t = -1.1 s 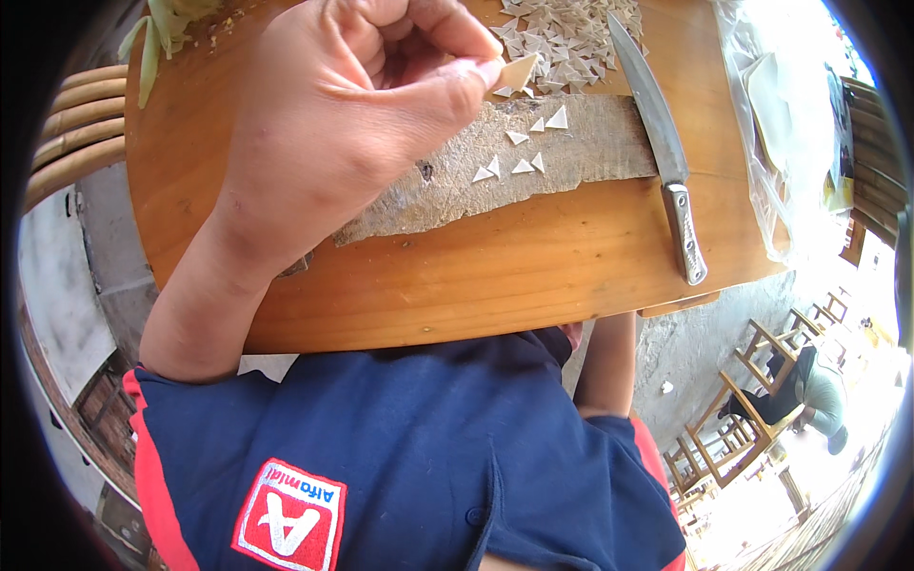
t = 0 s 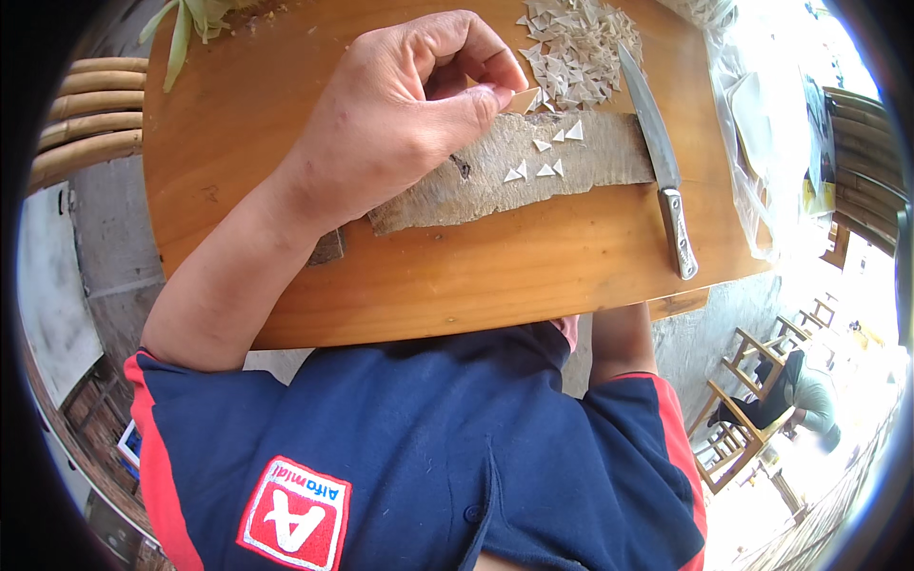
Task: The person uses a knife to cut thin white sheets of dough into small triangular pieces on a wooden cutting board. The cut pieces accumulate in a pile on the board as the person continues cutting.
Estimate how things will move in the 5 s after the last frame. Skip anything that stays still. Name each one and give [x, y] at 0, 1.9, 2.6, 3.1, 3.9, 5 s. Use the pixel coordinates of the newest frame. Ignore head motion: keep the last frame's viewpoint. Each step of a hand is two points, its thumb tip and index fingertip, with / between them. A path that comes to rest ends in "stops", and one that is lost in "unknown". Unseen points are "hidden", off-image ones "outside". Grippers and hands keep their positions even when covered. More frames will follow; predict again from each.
kitchen knife: [663, 166] [663, 166] [731, 141] [680, 25] [626, 182] [608, 181]
small white dough triangle: [523, 100] hidden [474, 123] stops
left hand: [492, 97]/[505, 88] [505, 117]/[527, 121] [576, 262]/[611, 255] [609, 407]/[597, 370] [529, 211]/[564, 159] [525, 220]/[563, 155]
right hand: [568, 164]/[576, 168] [710, 247]/[727, 238] [724, 156]/[718, 132] [682, 55]/[692, 26] [648, 212]/[640, 181] [649, 237]/[621, 164]

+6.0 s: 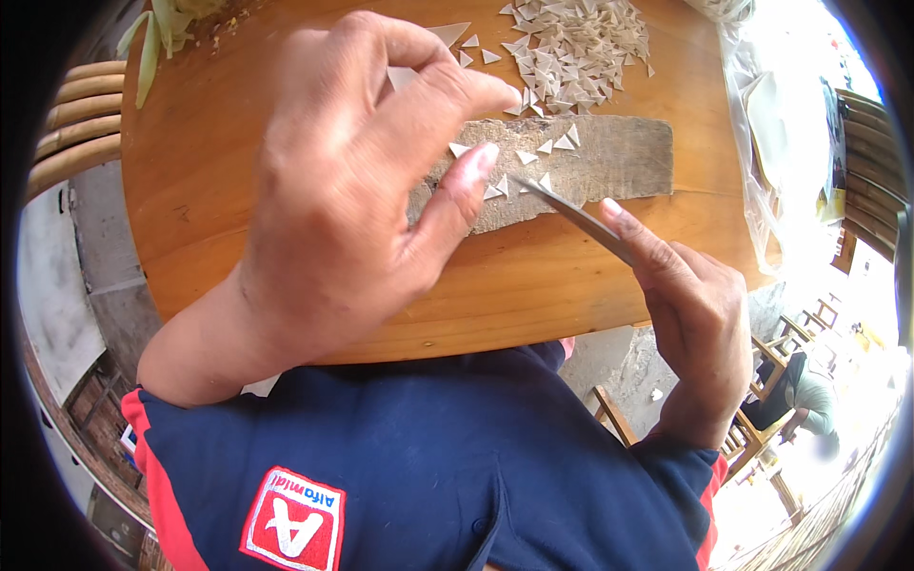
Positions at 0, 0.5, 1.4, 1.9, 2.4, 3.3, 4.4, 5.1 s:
kitchen knife: [588, 226] [618, 180] [653, 175] [554, 227] [543, 225] [623, 225] [599, 215] [647, 186]
small white dough triangle: [458, 150] [475, 157] [500, 174] [498, 180] [501, 181] [520, 165] [507, 163] [502, 166]
left hand: [449, 148]/[498, 100] [437, 168]/[460, 139] [463, 191]/[470, 162] [435, 249]/[486, 177] [440, 250]/[480, 184] [455, 256]/[508, 183] [445, 263]/[500, 179] [433, 254]/[476, 172]
right hand: [649, 269]/[618, 211] [671, 223]/[640, 167] [672, 232]/[657, 163] [598, 294]/[569, 204] [574, 311]/[562, 194] [664, 282]/[641, 218] [679, 294]/[617, 199] [685, 249]/[661, 181]

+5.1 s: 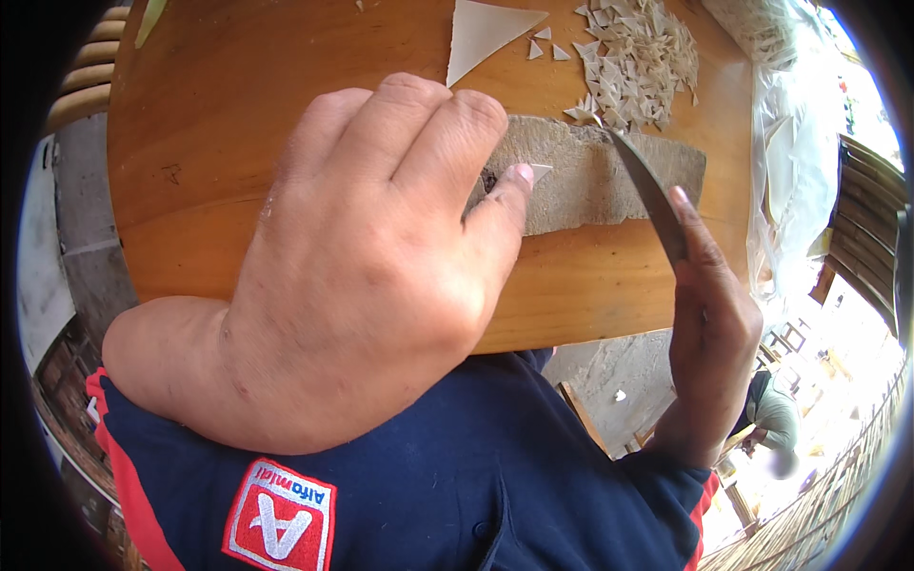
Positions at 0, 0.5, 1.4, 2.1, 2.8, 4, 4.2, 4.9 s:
kitchen knife: [657, 207] [586, 229] [587, 218] [712, 183] [701, 190] [597, 225] [596, 221] [584, 207]
large white dough triangle: [483, 31] [483, 31] [483, 31] [483, 31] [483, 31] [580, 174] stops
left hand: [448, 248]/[510, 173] [452, 261]/[513, 187] [459, 254]/[510, 188] [466, 214]/[491, 181] [456, 58]/outside [517, 227]/[560, 172] [522, 223]/[565, 169] [509, 229]/[548, 171]
right hand: [683, 270]/[673, 205] [628, 300]/[606, 209] [635, 298]/[611, 210] [722, 227]/[723, 176] [695, 232]/[705, 177] [622, 299]/[620, 215] [621, 295]/[620, 207] [599, 306]/[604, 199]

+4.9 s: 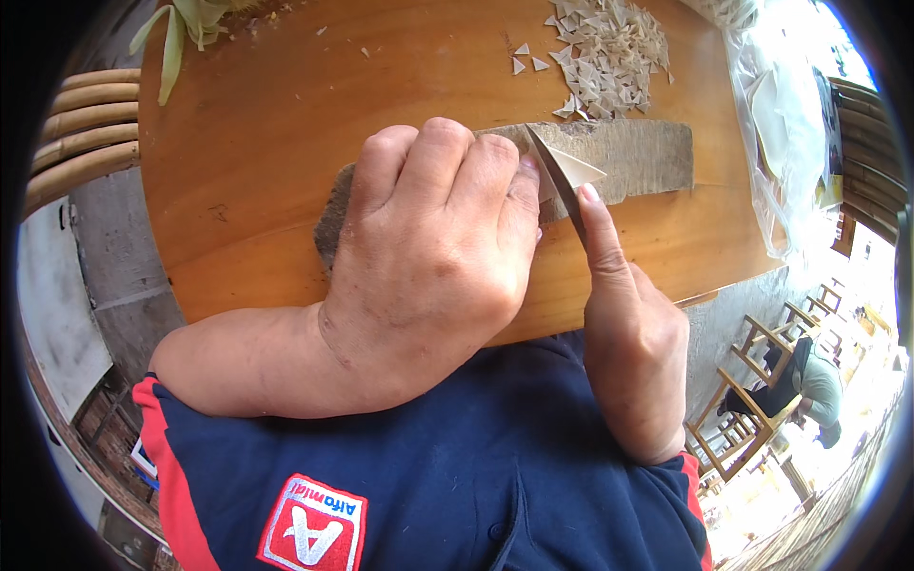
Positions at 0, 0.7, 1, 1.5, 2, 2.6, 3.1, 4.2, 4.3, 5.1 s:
kitchen knife: [568, 200] [581, 240] [612, 246] [562, 230] [558, 223] [568, 219] [605, 238] [575, 211] [616, 227] [577, 223]
large white dough triangle: [557, 174] [549, 174] [530, 171] [514, 196] [513, 194] [522, 181] [527, 173] [514, 188] [526, 186] [524, 182]
left hand: [498, 233]/[520, 172] [492, 214]/[521, 170] [489, 225]/[513, 181] [487, 303]/[499, 234] [484, 295]/[500, 218] [487, 283]/[509, 204] [493, 276]/[519, 193] [488, 283]/[506, 203] [483, 278]/[492, 200] [487, 273]/[492, 194]
right hand: [604, 294]/[582, 188] [618, 333]/[610, 238] [637, 315]/[626, 238] [622, 289]/[576, 222] [640, 289]/[580, 218] [637, 300]/[580, 215] [659, 313]/[622, 230] [643, 296]/[596, 212] [655, 297]/[627, 222] [630, 289]/[594, 221]

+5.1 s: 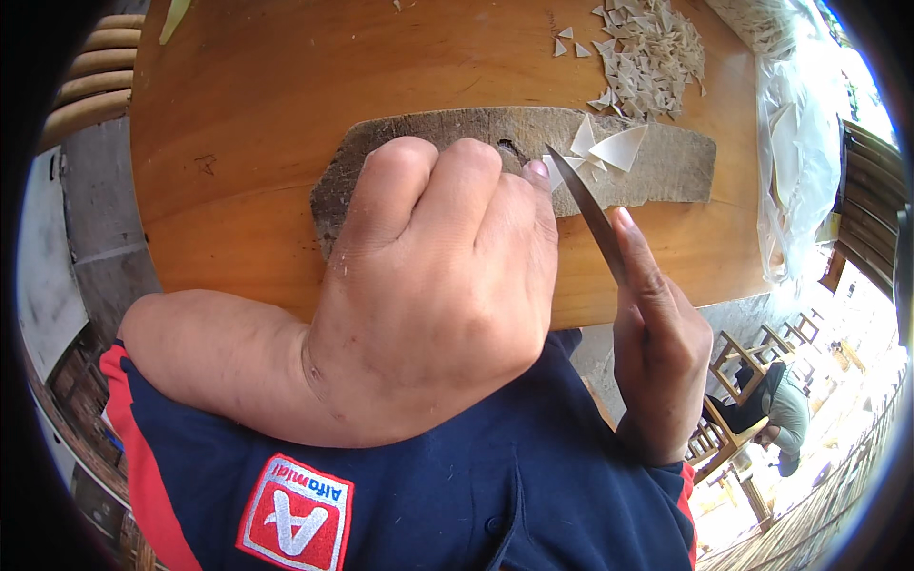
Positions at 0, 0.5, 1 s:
kitchen knife: [596, 221] [589, 215] [580, 206]
right hand: [637, 294]/[616, 222] [633, 301]/[606, 208] [626, 301]/[598, 202]

